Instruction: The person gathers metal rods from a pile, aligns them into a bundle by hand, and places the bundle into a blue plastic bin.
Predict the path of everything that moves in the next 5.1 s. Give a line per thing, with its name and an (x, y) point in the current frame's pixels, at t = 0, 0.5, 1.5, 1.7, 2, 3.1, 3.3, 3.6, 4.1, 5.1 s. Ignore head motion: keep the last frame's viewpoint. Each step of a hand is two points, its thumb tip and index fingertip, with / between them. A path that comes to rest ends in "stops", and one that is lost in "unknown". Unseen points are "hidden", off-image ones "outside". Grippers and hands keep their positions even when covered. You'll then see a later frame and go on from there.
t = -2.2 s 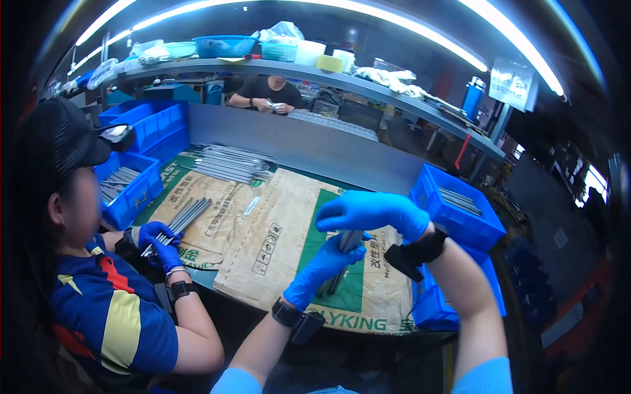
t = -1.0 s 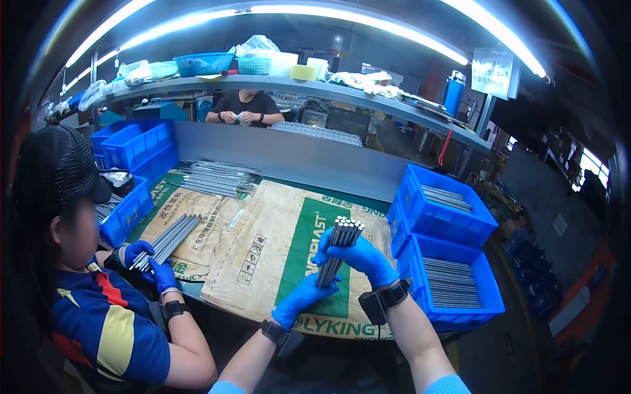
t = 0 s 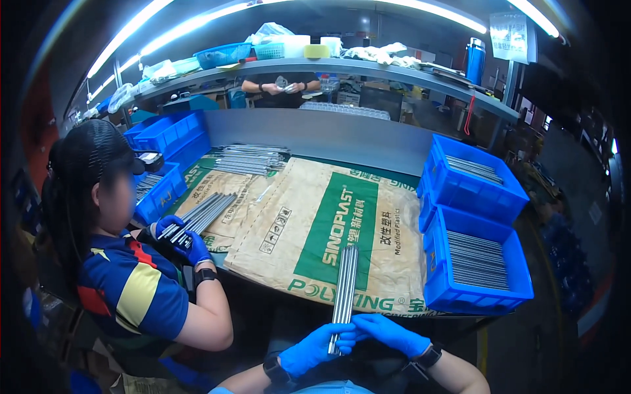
left hand: (353, 326)/(350, 329) (363, 323)/(366, 325) (350, 327)/(355, 328) (351, 332)/(358, 333) (347, 332)/(354, 333) (342, 331)/(348, 331) (341, 330)/(348, 330) (340, 329)/(347, 329) (340, 347)/(343, 346) (341, 343)/(346, 342)

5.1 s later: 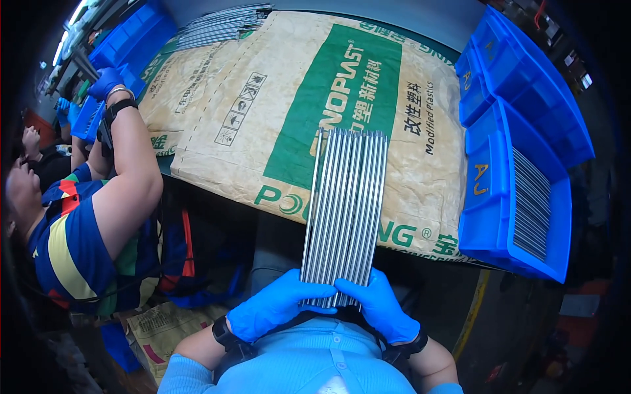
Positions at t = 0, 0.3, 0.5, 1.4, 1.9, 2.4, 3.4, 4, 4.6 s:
bundle of metal rods: (345, 217) (346, 217) (346, 217) (345, 222) (347, 219) (344, 222) (351, 200) stops
left hand: (332, 288)/(341, 277) (337, 288)/(344, 276) (339, 287)/(344, 275) (332, 297)/(337, 285) (331, 296)/(336, 284) (330, 296)/(336, 286) (343, 267)/(350, 262) stops
right hand: (342, 282)/(339, 269) (355, 282)/(345, 268) (355, 280)/(346, 267) (345, 287)/(336, 282) (342, 290)/(335, 283) (340, 290)/(335, 282) (376, 267)/(360, 251) (375, 273)/(361, 255) (370, 277)/(360, 262)

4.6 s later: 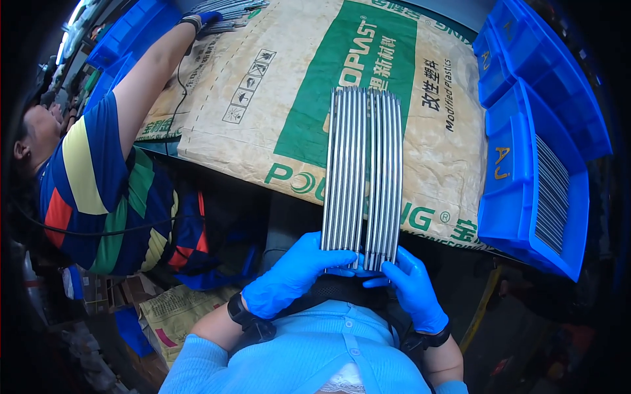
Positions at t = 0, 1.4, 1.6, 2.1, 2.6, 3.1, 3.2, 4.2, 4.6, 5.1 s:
left hand: (355, 253)/(360, 245) (332, 245)/(346, 235) (332, 244)/(346, 239) (333, 245)/(345, 242) (333, 250)/(344, 239) (350, 247)/(358, 234) (348, 250)/(355, 236) (350, 251)/(357, 239) (344, 249)/(353, 244) (342, 246)/(351, 244)
right hand: (384, 262)/(373, 246) (377, 264)/(369, 250) (377, 271)/(366, 262) (373, 270)/(362, 263) (375, 264)/(363, 258) (376, 264)/(365, 251) (378, 264)/(366, 251) (369, 268)/(368, 251) (369, 265)/(364, 258) (375, 268)/(363, 263)

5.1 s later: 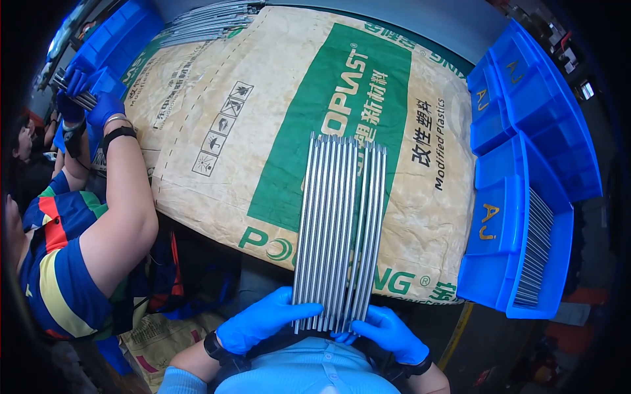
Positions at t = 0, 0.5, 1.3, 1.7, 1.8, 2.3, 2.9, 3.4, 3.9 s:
bundle of metal rods: (340, 234) (340, 240) (257, 326) (352, 119) (361, 121) (297, 136) (234, 189) (246, 188) (273, 177)
left hand: (320, 307)/(329, 299) (344, 304)/(361, 289) (215, 337)/(292, 365) (208, 105)/(253, 50) (297, 80)/outside (311, 136)/(366, 20) (136, 241)/(173, 184) (150, 276)/(200, 191) (207, 235)/(254, 130)
right hand: (353, 323)/(341, 315) (338, 314)/(320, 316) (262, 302)/(221, 285) (308, 119)/(305, 95) (314, 124)/(310, 100) (297, 195)/(298, 178) (290, 222)/(294, 204) (292, 222)/(297, 205) (297, 221)/(301, 203)

